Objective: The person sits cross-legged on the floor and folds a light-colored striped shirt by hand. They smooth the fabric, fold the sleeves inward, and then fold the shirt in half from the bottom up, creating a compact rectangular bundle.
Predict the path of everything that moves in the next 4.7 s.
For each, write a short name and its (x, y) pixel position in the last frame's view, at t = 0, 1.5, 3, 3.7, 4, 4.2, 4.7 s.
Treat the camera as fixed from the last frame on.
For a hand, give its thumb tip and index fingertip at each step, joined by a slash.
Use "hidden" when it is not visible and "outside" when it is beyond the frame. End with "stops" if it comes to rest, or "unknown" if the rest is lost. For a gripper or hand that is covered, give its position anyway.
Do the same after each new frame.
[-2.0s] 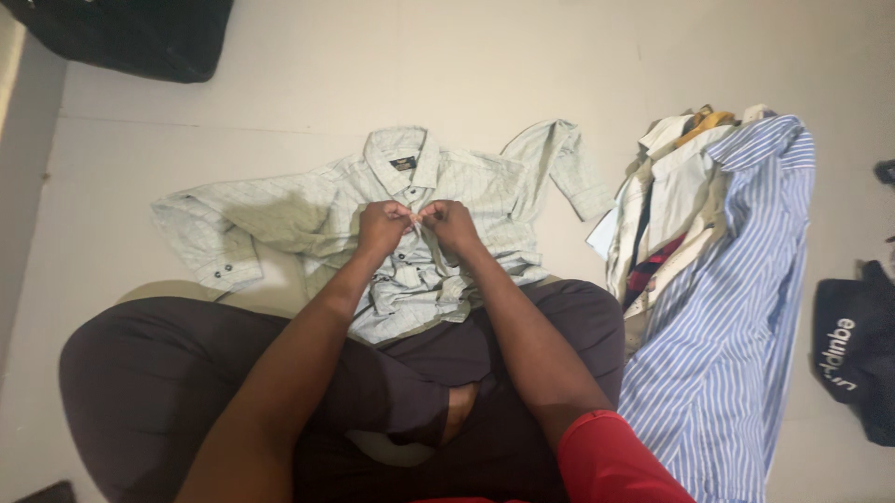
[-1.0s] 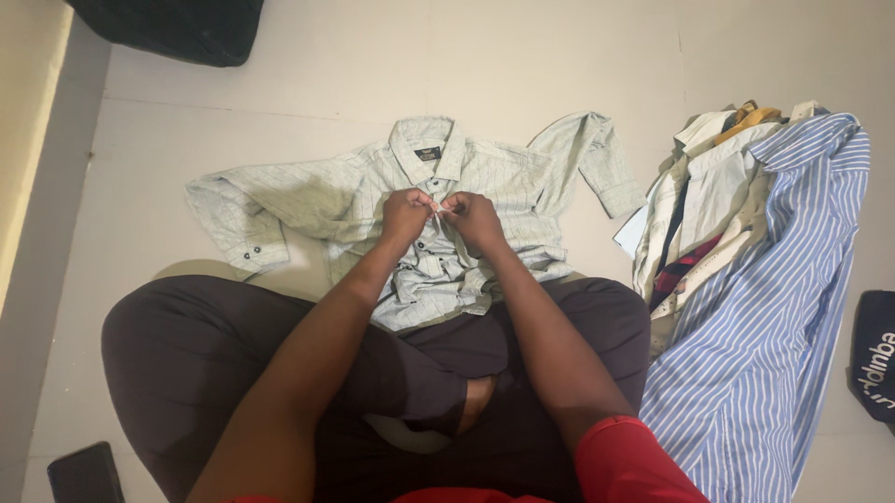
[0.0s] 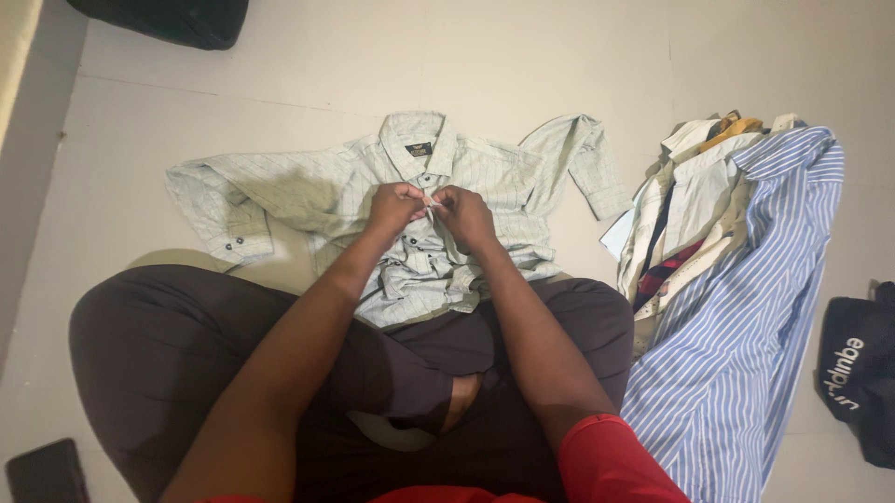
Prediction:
left hand: (426, 200)/(424, 199) (433, 211)/(424, 194) (418, 222)/(408, 182) (420, 206)/(423, 190) (425, 205)/(425, 195) stops
right hand: (436, 209)/(439, 201) (440, 207)/(441, 210) (450, 214)/(460, 186) (429, 216)/(441, 203) stops

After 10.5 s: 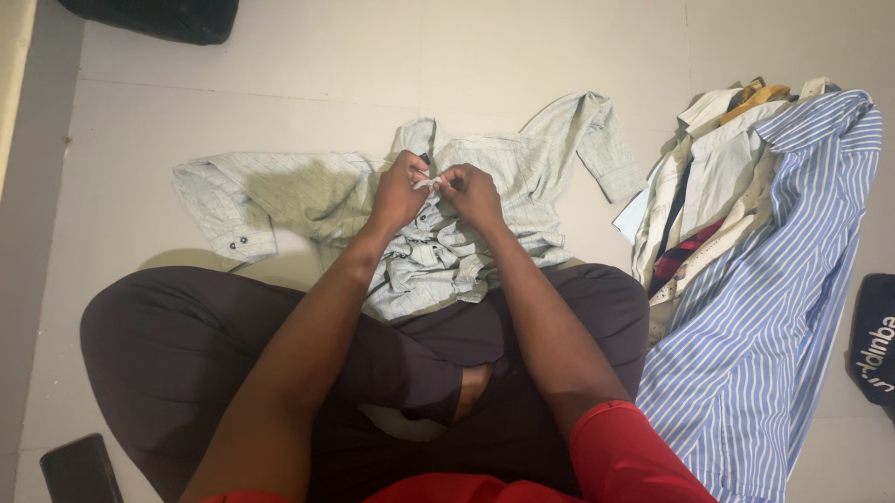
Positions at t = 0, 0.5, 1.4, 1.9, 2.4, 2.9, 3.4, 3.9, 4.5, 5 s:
pale green striped button-up shirt: (436, 218) (437, 218) (432, 217) (434, 201) (434, 166) (423, 127) (420, 123) (413, 147) (398, 166) (401, 158)
left hand: (432, 187)/(422, 167) (431, 188)/(428, 171) (401, 197)/(410, 182) (457, 207)/(451, 166) (444, 160)/(433, 118) (427, 85)/(411, 47) (420, 78)/(401, 41) (434, 236)/(438, 197) (400, 228)/(380, 212) (335, 192)/(326, 191)
right hand: (437, 186)/(444, 181) (440, 186)/(441, 181) (463, 188)/(455, 183) (476, 160)/(476, 148) (471, 154)/(472, 141) (447, 173)/(459, 172) (459, 202)/(455, 189) (495, 181)/(510, 159) (461, 202)/(476, 191) (531, 160)/(543, 152)

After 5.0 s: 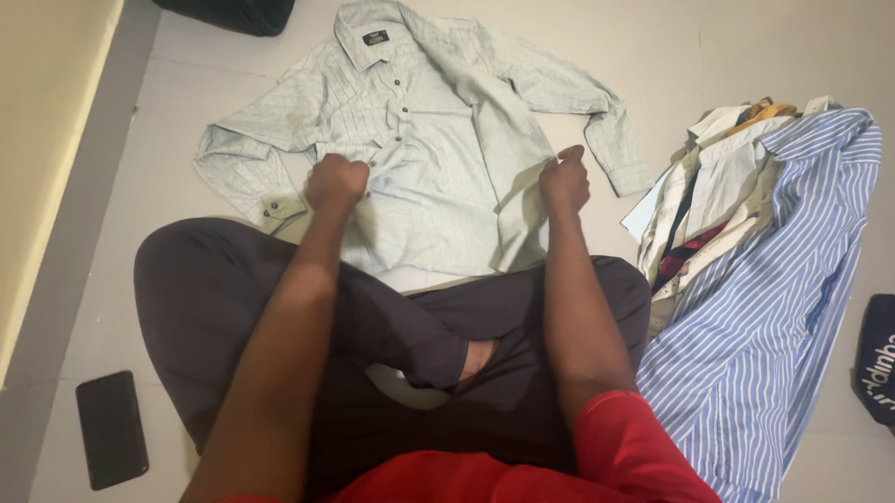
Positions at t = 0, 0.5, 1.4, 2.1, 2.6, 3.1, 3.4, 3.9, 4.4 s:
pale green striped button-up shirt: (424, 147) (435, 155) (441, 167) (447, 172) (443, 168) (447, 137) (458, 89) (451, 92) (454, 148)
left hand: (360, 171)/(352, 170) (402, 220)/(392, 190) (385, 165)/(344, 132) (412, 173)/(408, 140) (412, 143)/(390, 103) (486, 174)/(486, 130) (493, 110)/(490, 68) (438, 207)/(435, 184) (395, 239)/(397, 240)
right hand: (545, 162)/(557, 156) (509, 203)/(522, 186) (512, 170)/(543, 145) (506, 176)/(508, 151) (502, 154)/(519, 126) (499, 137)/(507, 119) (505, 116)/(509, 104) (495, 181)/(499, 170) (550, 241)/(547, 240)

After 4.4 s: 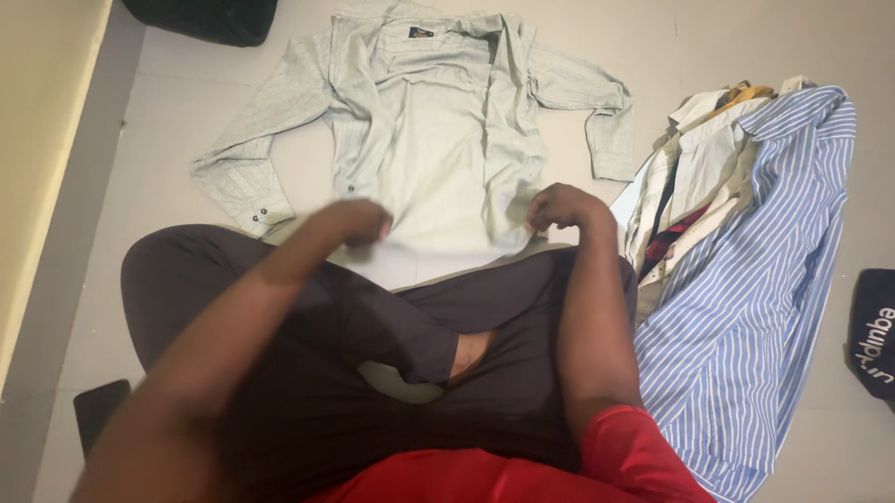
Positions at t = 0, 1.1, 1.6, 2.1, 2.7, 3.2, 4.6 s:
pale green striped button-up shirt: (435, 133) (435, 140) (432, 134) (433, 139) (435, 152) (438, 161) (444, 146)
left hand: (381, 227)/(384, 228) (438, 236)/(437, 215) (428, 221)/(429, 182) (417, 189)/(408, 166) (405, 186)/(394, 156) (404, 190)/(389, 168) (434, 21)/(442, 6)
right hand: (536, 221)/(532, 220) (523, 176)/(527, 172) (488, 170)/(496, 154) (495, 164)/(505, 147) (504, 161)/(517, 152) (493, 169)/(507, 164) (461, 146)/(467, 149)

